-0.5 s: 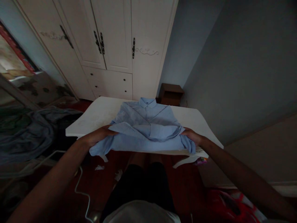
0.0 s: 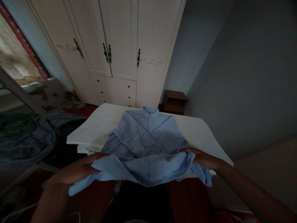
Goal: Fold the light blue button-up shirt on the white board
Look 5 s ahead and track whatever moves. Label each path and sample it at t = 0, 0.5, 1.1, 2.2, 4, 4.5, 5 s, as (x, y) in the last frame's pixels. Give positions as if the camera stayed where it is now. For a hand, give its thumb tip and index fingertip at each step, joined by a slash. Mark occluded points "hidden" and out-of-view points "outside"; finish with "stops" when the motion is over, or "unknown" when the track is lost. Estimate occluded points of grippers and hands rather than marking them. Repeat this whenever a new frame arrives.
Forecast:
light blue button-up shirt: (147, 149) (147, 140) (149, 126) (149, 128) (149, 131) (149, 127) (149, 130)
right hand: (185, 160)/(179, 157) (184, 140)/(177, 136) (168, 109)/(166, 112) (177, 116)/(178, 117) unknown

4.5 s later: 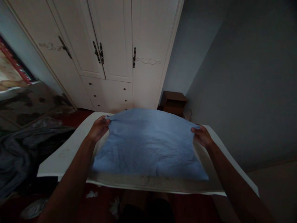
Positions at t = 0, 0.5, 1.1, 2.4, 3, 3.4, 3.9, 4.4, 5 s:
light blue button-up shirt: (150, 144) (150, 149) (150, 149) (152, 150) (151, 147) (153, 146) (153, 150) (155, 151) (156, 151)
left hand: (112, 120)/(109, 120) (105, 124)/(103, 123) (127, 144)/(129, 130) (132, 152)/(135, 151) (149, 169)/(153, 157) (153, 161)/(157, 154) (158, 154)/(160, 142) (161, 129)/(156, 125) (143, 172)/(149, 169)
right hand: (190, 129)/(191, 127) (196, 135)/(197, 134) (181, 154)/(174, 139) (187, 164)/(180, 162) (171, 150)/(172, 140) (173, 150)/(167, 148) (179, 170)/(176, 161) (184, 151)/(181, 138) (213, 176)/(203, 178)

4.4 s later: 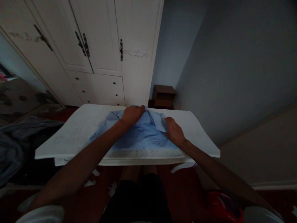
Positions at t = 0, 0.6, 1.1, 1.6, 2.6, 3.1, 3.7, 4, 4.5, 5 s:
light blue button-up shirt: (142, 131) (140, 129) (138, 134) (133, 143) (140, 131) (140, 135) (140, 133) (139, 135) (140, 134) (138, 132)
left hand: (145, 112)/(141, 110) (130, 144)/(135, 142) (98, 145)/(109, 133) (83, 122)/(86, 122) (123, 97)/(120, 100) (118, 111)/(114, 111) (134, 110)/(134, 104) (137, 115)/(137, 110) (136, 114)/(136, 108) (129, 110)/(128, 105)
right hand: (166, 130)/(163, 119) (181, 139)/(175, 142) (183, 152)/(178, 157) (186, 134)/(192, 138) (161, 107)/(161, 109) (155, 110)/(157, 110) (145, 107)/(145, 102) (139, 114)/(139, 109) (140, 113)/(142, 108) (144, 113)/(147, 107)

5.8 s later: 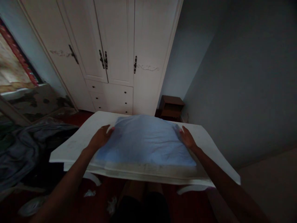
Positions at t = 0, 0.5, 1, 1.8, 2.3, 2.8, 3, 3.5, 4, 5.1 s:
light blue button-up shirt: (147, 141) (145, 139) (145, 140) (145, 139) (149, 142) (155, 145) (157, 145) (156, 145) (149, 146) (165, 141)
right hand: (180, 129)/(181, 127) (192, 164)/(191, 155) (194, 164)/(199, 168) (148, 121)/(150, 116) (141, 129)/(144, 126) (118, 125)/(123, 119) (122, 126)/(126, 119) (128, 121)/(132, 119) (129, 119)/(130, 118) (172, 122)/(172, 123)

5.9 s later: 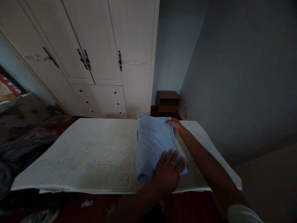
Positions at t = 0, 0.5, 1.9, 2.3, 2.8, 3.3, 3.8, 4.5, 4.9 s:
light blue button-up shirt: (157, 145) (157, 146) (160, 150) (159, 150) (156, 149) (159, 150) (158, 152) (156, 148) (157, 149)
left hand: (180, 172)/(184, 159) (187, 178)/(186, 160) (155, 151)/(155, 143) (154, 162)/(153, 147) (156, 183)/(155, 162) (139, 140)/(143, 139) (152, 128)/(150, 121) (144, 129)/(141, 123) (147, 179)/(140, 157)
right hand: (164, 123)/(164, 121) (167, 123)/(168, 118) (138, 127)/(138, 120) (139, 130)/(138, 122) (142, 125)/(145, 117) (148, 123)/(149, 115) (164, 126)/(166, 122) (171, 153)/(169, 144) (156, 163)/(158, 150)

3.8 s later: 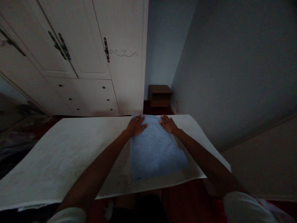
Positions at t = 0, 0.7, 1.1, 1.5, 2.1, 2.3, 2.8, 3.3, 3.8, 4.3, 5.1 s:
left hand: (148, 124)/(144, 117) (139, 126)/(136, 120) (147, 178)/(137, 157) (141, 174)/(140, 159) (132, 174)/(132, 165) (131, 178)/(135, 171) (145, 147)/(142, 137) (150, 135)/(144, 124) (149, 135)/(145, 125) (138, 125)/(137, 118) (149, 131)/(144, 120)
right hand: (159, 121)/(160, 117) (170, 149)/(167, 140) (154, 161)/(155, 147) (158, 157)/(157, 147) (159, 158)/(158, 148) (160, 158)/(158, 148) (154, 135)/(154, 127) (156, 130)/(159, 121) (163, 125)/(163, 120) (159, 120)/(163, 122) (162, 122)/(165, 127)

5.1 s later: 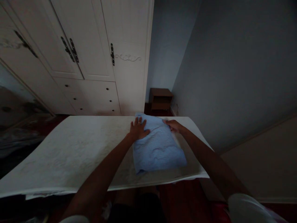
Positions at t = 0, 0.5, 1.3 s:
left hand: (150, 131)/(145, 120) (156, 138)/(151, 126) (159, 170)/(156, 149)
right hand: (162, 122)/(165, 128) (171, 141)/(173, 139) (179, 155)/(178, 149)

